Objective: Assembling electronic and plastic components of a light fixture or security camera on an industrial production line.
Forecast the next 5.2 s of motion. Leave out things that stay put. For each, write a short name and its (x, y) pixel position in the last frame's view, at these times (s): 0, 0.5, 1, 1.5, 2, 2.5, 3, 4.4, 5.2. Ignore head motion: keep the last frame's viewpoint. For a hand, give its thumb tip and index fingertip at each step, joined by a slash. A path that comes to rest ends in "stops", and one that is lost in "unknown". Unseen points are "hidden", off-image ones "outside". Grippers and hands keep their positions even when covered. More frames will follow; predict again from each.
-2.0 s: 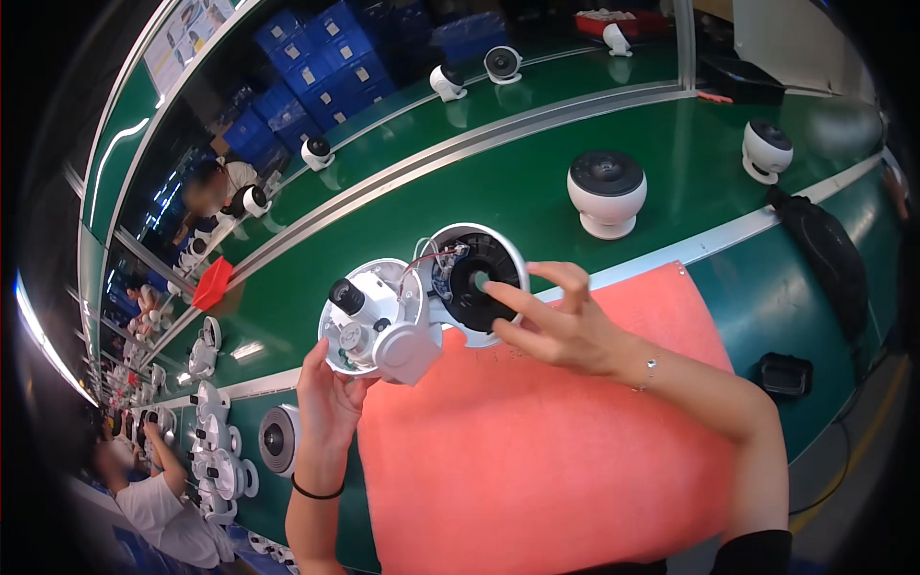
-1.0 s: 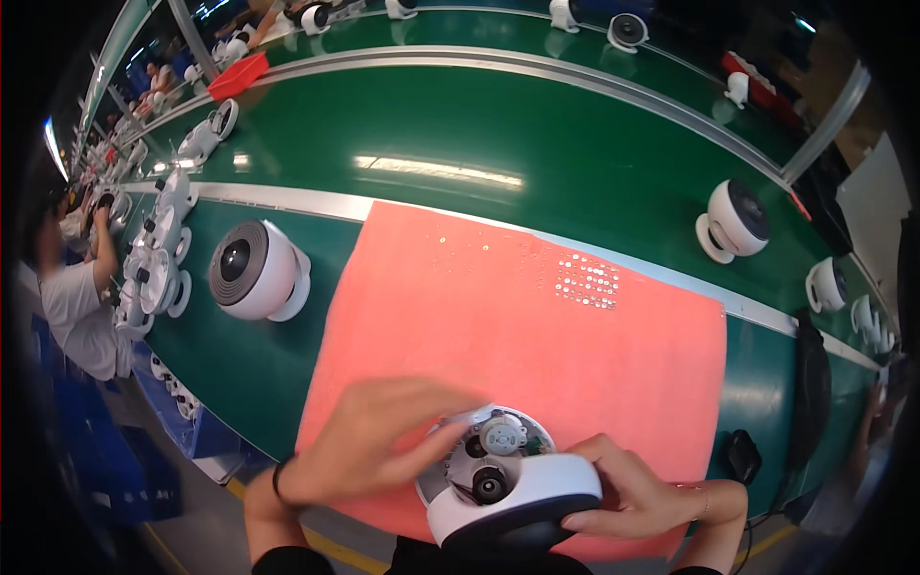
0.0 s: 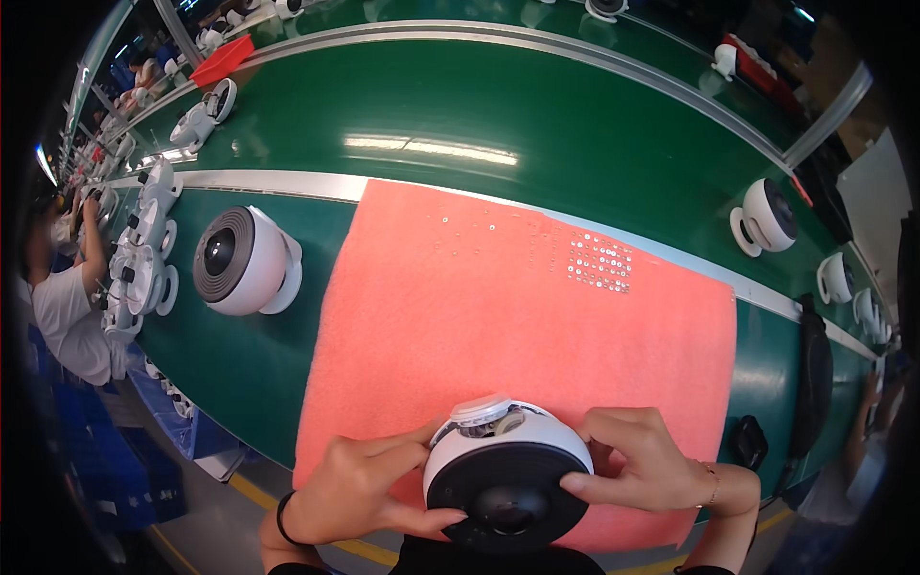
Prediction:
white spherical camera with black face: (507, 474) (511, 477) (501, 471) (495, 466) (507, 469) (532, 337) (588, 131) (699, 199) (699, 199)
white spherical camera with black face: (246, 260) (246, 260) (246, 260) (246, 260) (246, 260) (246, 260) (246, 260) (402, 288) (578, 448)
left hand: (458, 517)/(431, 467) (449, 512)/(413, 474) (462, 510)/(406, 475) (446, 503)/(401, 481) (465, 506)/(471, 439) (498, 413)/(488, 273) (411, 108)/(475, 93) (440, 359)/(285, 243) (546, 503)/(483, 403)
right hand: (561, 486)/(583, 457) (566, 476)/(589, 450) (536, 510)/(548, 450) (530, 533)/(498, 510) (541, 473)/(540, 401) (523, 395)/(585, 240) (521, 225)/(603, 108) (456, 419)/(469, 202) (602, 549)/(602, 377)

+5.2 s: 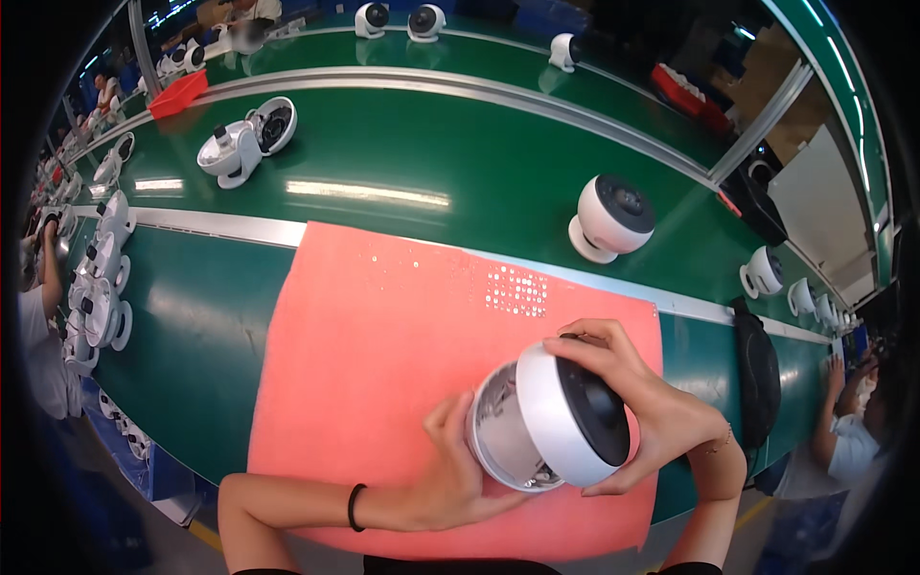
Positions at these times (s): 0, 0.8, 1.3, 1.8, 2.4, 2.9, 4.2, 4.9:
white spherical camera with black face: (549, 417) (452, 495) (456, 508) (462, 492) (423, 465) (406, 487) (321, 469) (310, 469)
left hand: (529, 490)/(461, 401) outside/(420, 528) (364, 551)/(382, 521) (398, 494)/(405, 484) (405, 486)/(424, 463) (383, 490)/(389, 471) (263, 519)/(269, 479) (261, 508)/(263, 478)
right hand: (594, 499)/(557, 350) outside outside/(512, 558) (518, 524)/(486, 442) (375, 542)/(351, 524) outside/(316, 554) (358, 563)/(359, 522) (326, 558)/(329, 512)

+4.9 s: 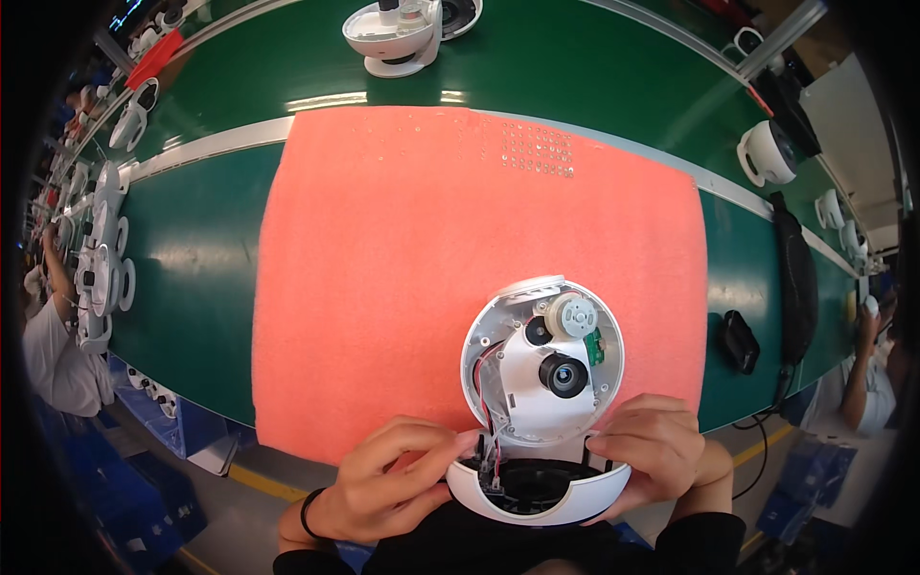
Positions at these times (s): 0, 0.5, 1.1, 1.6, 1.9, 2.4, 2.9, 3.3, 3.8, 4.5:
white spherical camera with black face: (542, 400) (539, 392) (539, 383) (538, 333) (551, 331) (548, 337) (485, 371) (475, 371) (492, 356) (496, 349)
left hand: (444, 482)/(473, 439) (476, 505)/(471, 444) (490, 478)/(472, 391) (487, 352)/(488, 277) (509, 395)/(488, 267) (447, 289)/(494, 277) (415, 424)/(400, 356) (415, 423)/(379, 369) (431, 399)/(391, 349) (455, 377)/(434, 322)
right hand: (568, 508)/(591, 445) (558, 506)/(587, 443) (568, 497)/(597, 397) (617, 370)/(577, 279) (579, 438)/(623, 248) (596, 403)/(600, 257) (544, 435)/(548, 334) (533, 388)/(545, 359) (546, 352)/(585, 327) (540, 335)/(558, 305)

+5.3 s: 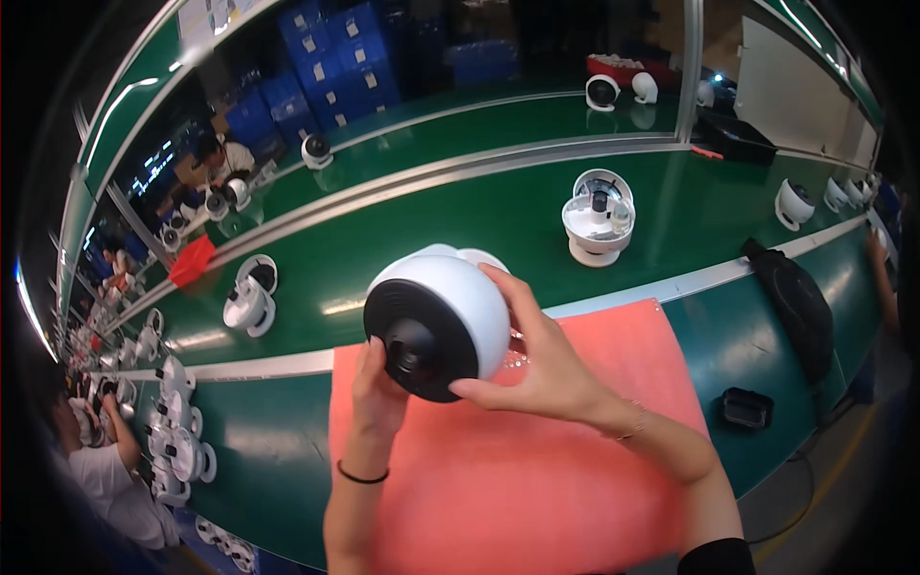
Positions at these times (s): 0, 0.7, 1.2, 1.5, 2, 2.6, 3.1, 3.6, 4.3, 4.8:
white spherical camera with black face: (437, 322) (472, 252) (449, 263) stops
white spherical camera with black face: (598, 218) (598, 218) (641, 206) (583, 237) (495, 469) (472, 494) (514, 503) (415, 565) (384, 565) (364, 564)
left hand: (380, 340)/(404, 306) (416, 256)/(428, 262) (415, 261)/(396, 268) (395, 309)/(464, 300) (389, 491)/(432, 462) (354, 511)/(389, 471) (443, 508)/(455, 438) outside/(356, 545) outside/(317, 555) outside/(299, 549)
right hand: (466, 390)/(487, 267) (543, 236)/(553, 239) (658, 224)/(661, 225) (659, 245)/(625, 248) (559, 386)/(541, 388) outside/(350, 571) (558, 562)/(558, 506) outside/(463, 563) (415, 573)/(446, 553) (394, 571)/(433, 560)

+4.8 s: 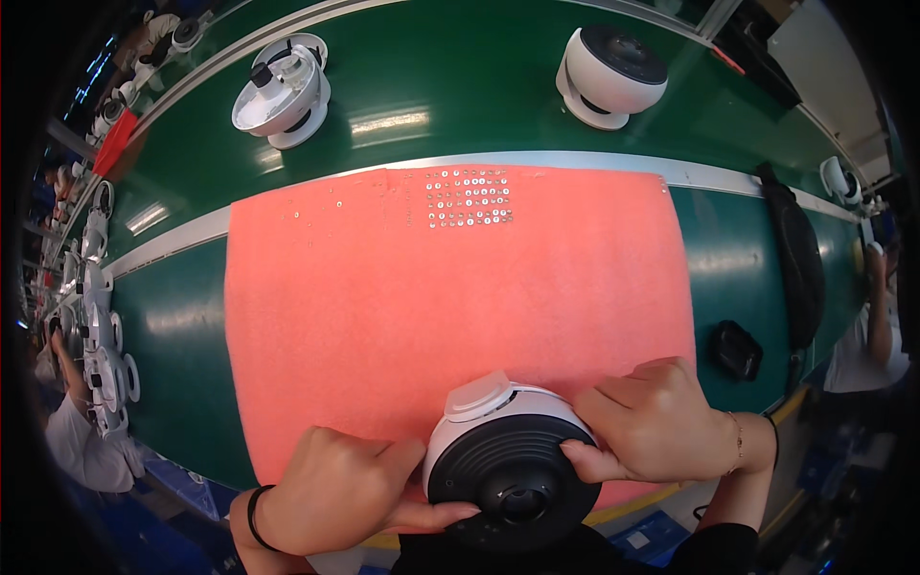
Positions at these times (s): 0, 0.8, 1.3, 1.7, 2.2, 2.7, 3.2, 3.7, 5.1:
white spherical camera with black face: (512, 463) (487, 476) (339, 456) (91, 356) outside (571, 55) (639, 30) stops
white spherical camera with black face: (282, 92) (282, 92) (282, 92) (282, 92) (349, 69) (394, 59) (366, 67) (401, 219) (436, 467)
left hand: (456, 516)/(392, 479) (429, 502)/(385, 454) (392, 492)/(341, 346) (161, 301)/(220, 187) (193, 77)/(294, 44) (384, 82)/(389, 81) (235, 60)/(294, 76) (252, 72)/(301, 73) (393, 511)/(411, 496)
right hand: (567, 455)/(608, 422) (513, 516)/(503, 408) (394, 481)/(422, 341) (266, 386)/(271, 122) (304, 96)/outside (590, 55)/(591, 83) (547, 89)/outside (606, 321)/(618, 324) outside/(446, 506)

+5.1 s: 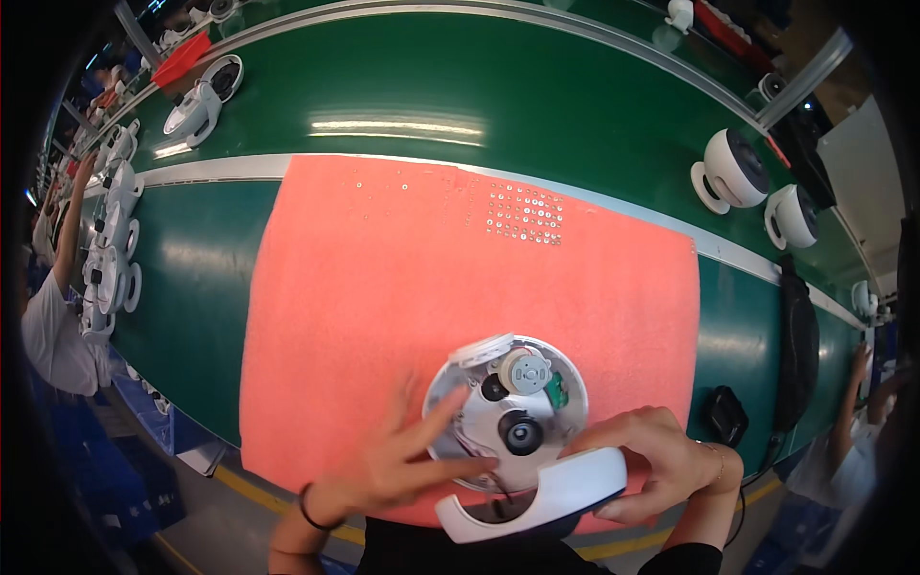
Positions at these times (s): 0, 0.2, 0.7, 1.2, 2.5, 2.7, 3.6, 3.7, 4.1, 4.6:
white spherical camera with black face: (515, 436) (489, 435) (495, 425) (499, 424) (490, 395) (500, 394) (455, 51) (451, 55) (434, 73) (508, 91)
left hand: (466, 472)/(494, 457) (408, 459)/(424, 448) (439, 467)/(400, 416) (447, 471)/(386, 433) (436, 433)/(390, 400) (462, 423)/(457, 371) (306, 80)/(388, 48) (316, 77)/(397, 42) (346, 88)/(416, 66) (331, 64)/(340, 89)
right hand: (589, 520)/(564, 447) (548, 459)/(544, 410) (547, 428)/(563, 398) (550, 427)/(580, 400) (525, 455)/(495, 410) (537, 383)/(536, 317) (417, 163)/(517, 32) (416, 156)/(511, 33) (407, 162)/(487, 57) (526, 101)/(525, 102)

